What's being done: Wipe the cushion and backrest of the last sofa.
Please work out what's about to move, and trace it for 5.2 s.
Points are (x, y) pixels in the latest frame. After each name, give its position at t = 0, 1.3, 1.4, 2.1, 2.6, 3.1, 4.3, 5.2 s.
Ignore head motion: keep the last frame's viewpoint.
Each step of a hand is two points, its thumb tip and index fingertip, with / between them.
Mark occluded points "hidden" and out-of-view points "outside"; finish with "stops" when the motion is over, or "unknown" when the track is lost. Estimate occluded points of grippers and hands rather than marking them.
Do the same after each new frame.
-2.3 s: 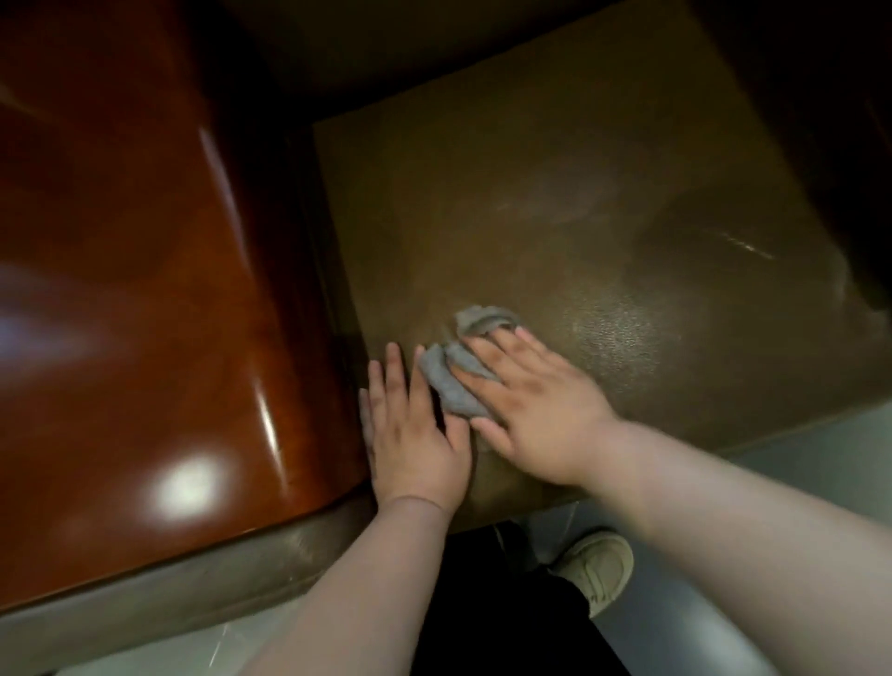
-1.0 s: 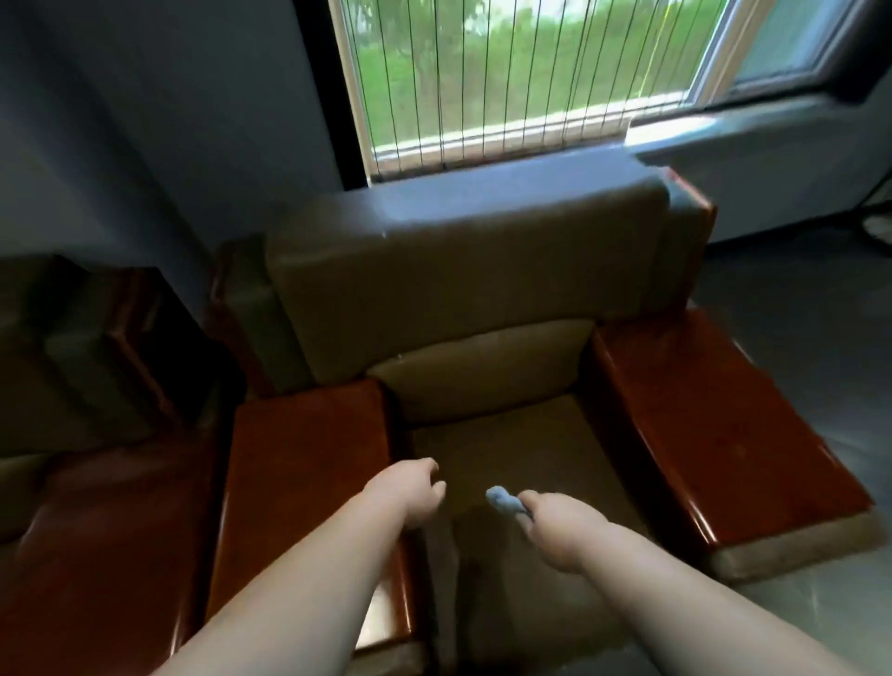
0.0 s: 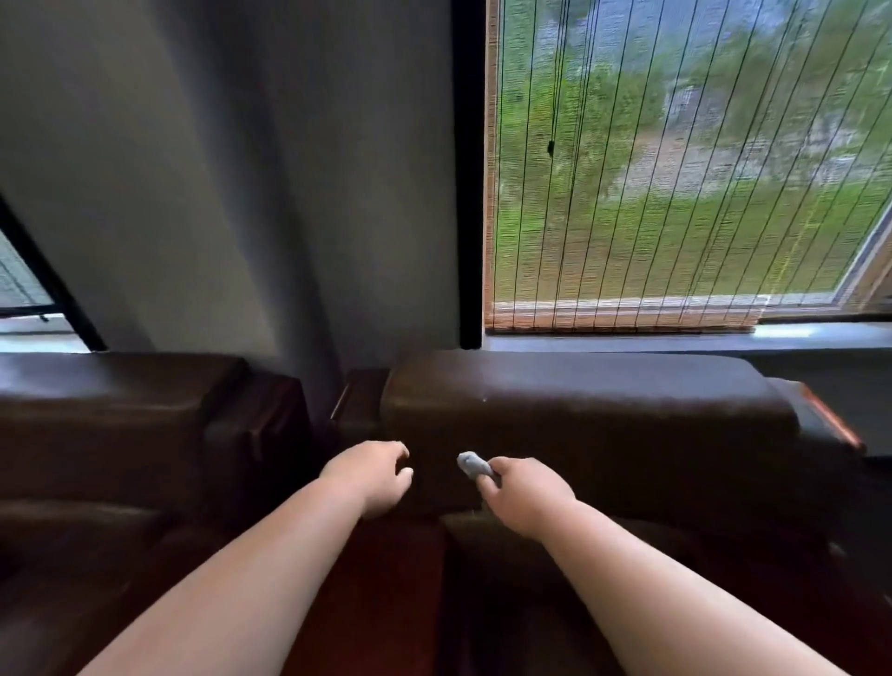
small gray cleaning cloth: (478, 467) (422, 366) (412, 370) (406, 373) (411, 383) (420, 383) (436, 380) (459, 357)
left hand: (410, 467)/(405, 453) (368, 390)/(365, 388) (368, 387)/(365, 390) (378, 397)/(379, 380) (377, 398)/(379, 380) (377, 397)/(378, 380) (379, 383)/(378, 377) (438, 374)/(432, 358)
right hand: (478, 469)/(496, 487) (419, 370)/(424, 376) (404, 375)/(412, 371) (389, 382)/(391, 366) (392, 397)/(400, 378) (407, 393)/(412, 374) (415, 388)/(425, 368) (439, 357)/(443, 347)

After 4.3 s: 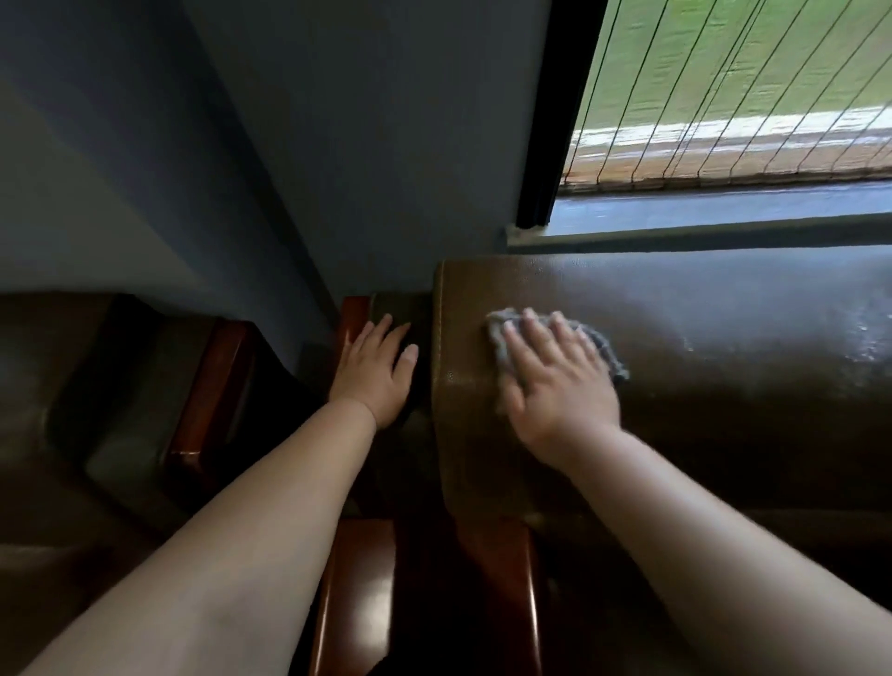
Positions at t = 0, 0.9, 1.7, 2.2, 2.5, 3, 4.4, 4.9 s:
small gray cleaning cloth: (548, 348) (569, 280) (713, 334) (732, 361) (800, 356) (851, 320) outside outside
left hand: (414, 342)/(404, 321) (535, 324)/(509, 280) (538, 324)/(515, 281) (537, 325)/(514, 282) (543, 323)/(517, 282) (667, 320)/(640, 280) (662, 320)/(635, 280) (828, 334)/(798, 289)
right hand: (505, 370)/(513, 317) (534, 287)/(530, 257) (666, 344)/(678, 303) (688, 377)/(706, 333) (771, 372)/(781, 325) (824, 319)/(832, 285) outside outside

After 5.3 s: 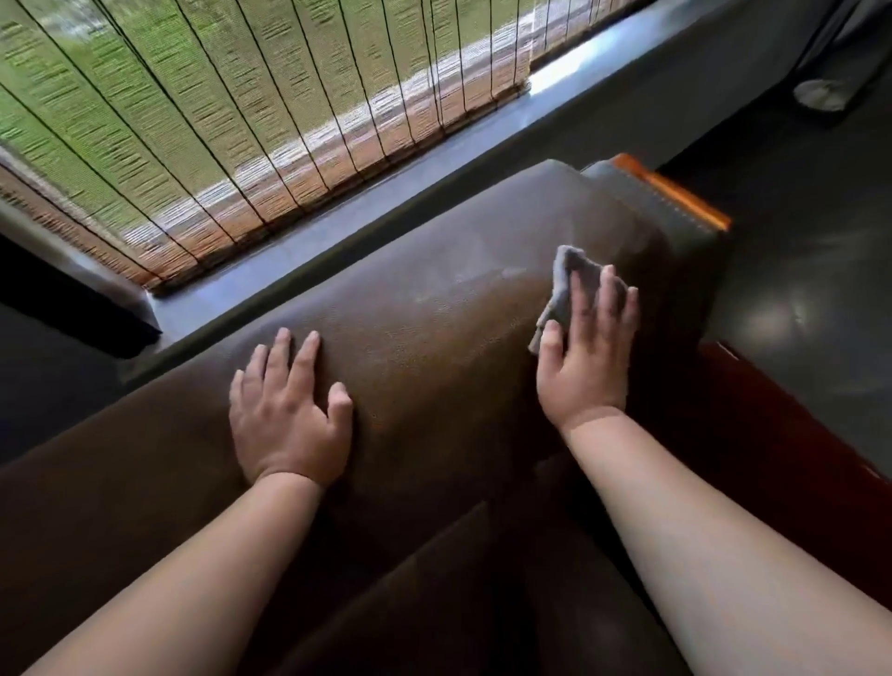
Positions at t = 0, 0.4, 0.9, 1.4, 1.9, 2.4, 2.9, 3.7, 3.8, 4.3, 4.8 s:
small gray cleaning cloth: (574, 297) (584, 259) (599, 219) (569, 210) (486, 243) (464, 234) (438, 254) (543, 294) (470, 363) (482, 391) (572, 362)
left hand: (334, 383)/(308, 336) (334, 386)/(306, 338) (332, 387)/(305, 339) (333, 387)/(306, 340) (334, 386)/(298, 340) (332, 386)/(299, 341) (334, 386)/(300, 340) (333, 383)/(308, 334) (334, 381)/(309, 333) (346, 378)/(323, 331) (534, 343)/(556, 289)
right hand: (547, 325)/(574, 277) (556, 284)/(564, 242) (568, 231)/(588, 194) (517, 221)/(532, 180) (432, 270)/(435, 223) (419, 262)/(420, 217) (393, 288)/(397, 239) (500, 323)/(518, 279) (419, 396)/(439, 340) (434, 407)/(498, 366) (536, 376)/(586, 352)

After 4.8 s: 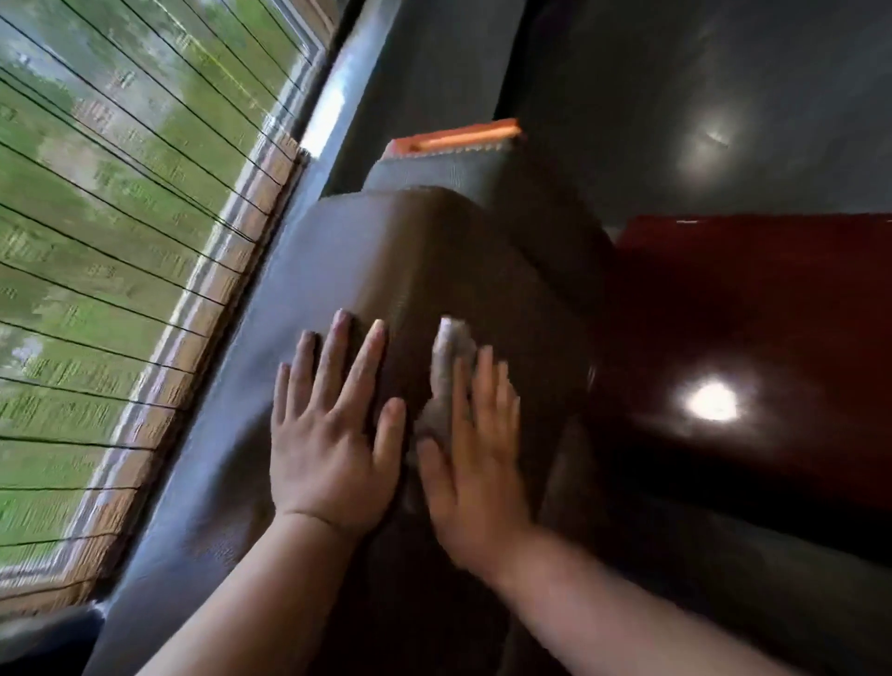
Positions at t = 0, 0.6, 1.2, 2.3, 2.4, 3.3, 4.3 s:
small gray cleaning cloth: (452, 383) (513, 378) (589, 301) (418, 468) (395, 578) outside outside
left hand: (392, 400)/(373, 326) (415, 418)/(365, 331) (418, 415)/(371, 326) (371, 405)/(363, 324) (360, 408)/(362, 333) outside/(219, 601) outside
right hand: (423, 431)/(459, 360) (490, 393)/(532, 354) (566, 307)/(596, 303) (387, 517)/(403, 446) (374, 636)/(385, 556) outside outside

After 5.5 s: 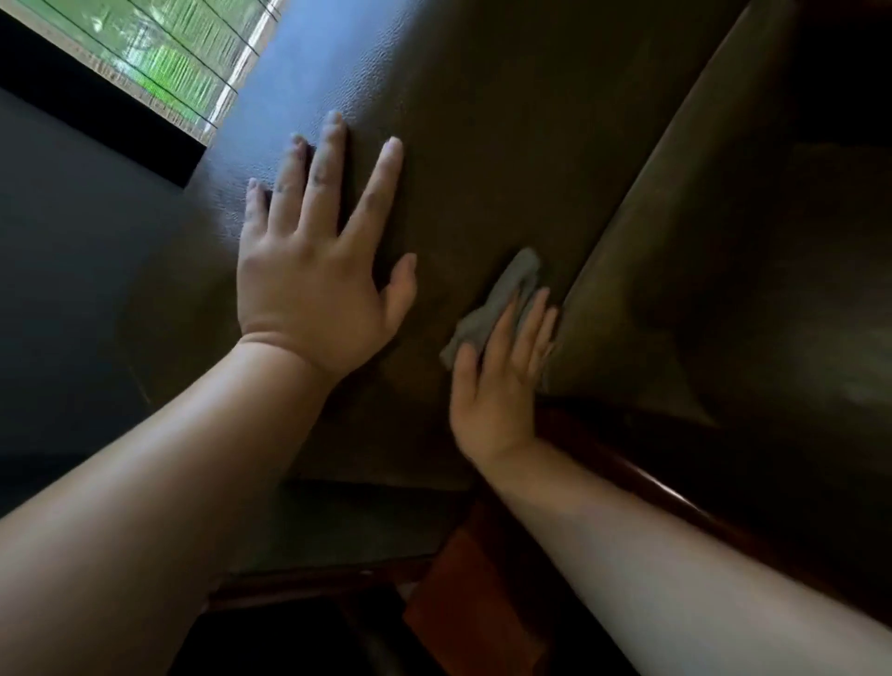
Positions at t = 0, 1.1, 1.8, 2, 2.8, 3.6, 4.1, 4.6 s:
small gray cleaning cloth: (498, 318) (561, 338) (592, 301) (586, 323) (657, 225) (698, 104) (668, 94) (688, 163)
left hand: (402, 248)/(383, 147) (496, 275)/(500, 187) (541, 275)/(553, 185) (550, 273)/(564, 190) (613, 231)/(614, 162) (614, 242)/(610, 169) (617, 244)/(608, 174) (621, 244)/(622, 170)
right hand: (470, 341)/(517, 299) (536, 361)/(568, 316) (556, 329)/(575, 287) (558, 344)/(575, 300) (634, 245)/(640, 199) (678, 113)/(689, 71) (635, 121)/(664, 55) (668, 179)/(680, 140)

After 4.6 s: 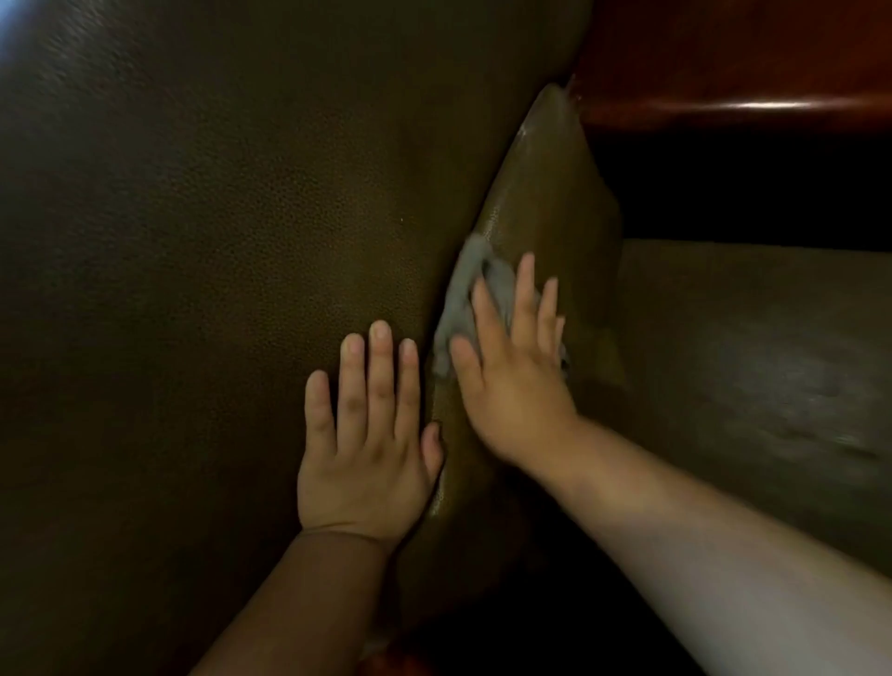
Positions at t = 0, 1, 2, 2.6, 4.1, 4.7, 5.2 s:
small gray cleaning cloth: (488, 304) (578, 285) (555, 106) (607, 272) (576, 121) (560, 73) (567, 100)
left hand: (427, 415)/(396, 334) (520, 332)/(515, 248) (523, 340)/(520, 253) (521, 340)/(522, 261) (523, 349)/(529, 263) (526, 344)/(526, 258) (529, 344)/(528, 258)
right hand: (466, 330)/(477, 275) (566, 299)/(581, 278) (551, 109)/(557, 79) (570, 299)/(571, 270) (564, 133)/(574, 101) (543, 73)/(562, 72) (560, 116)/(576, 95)

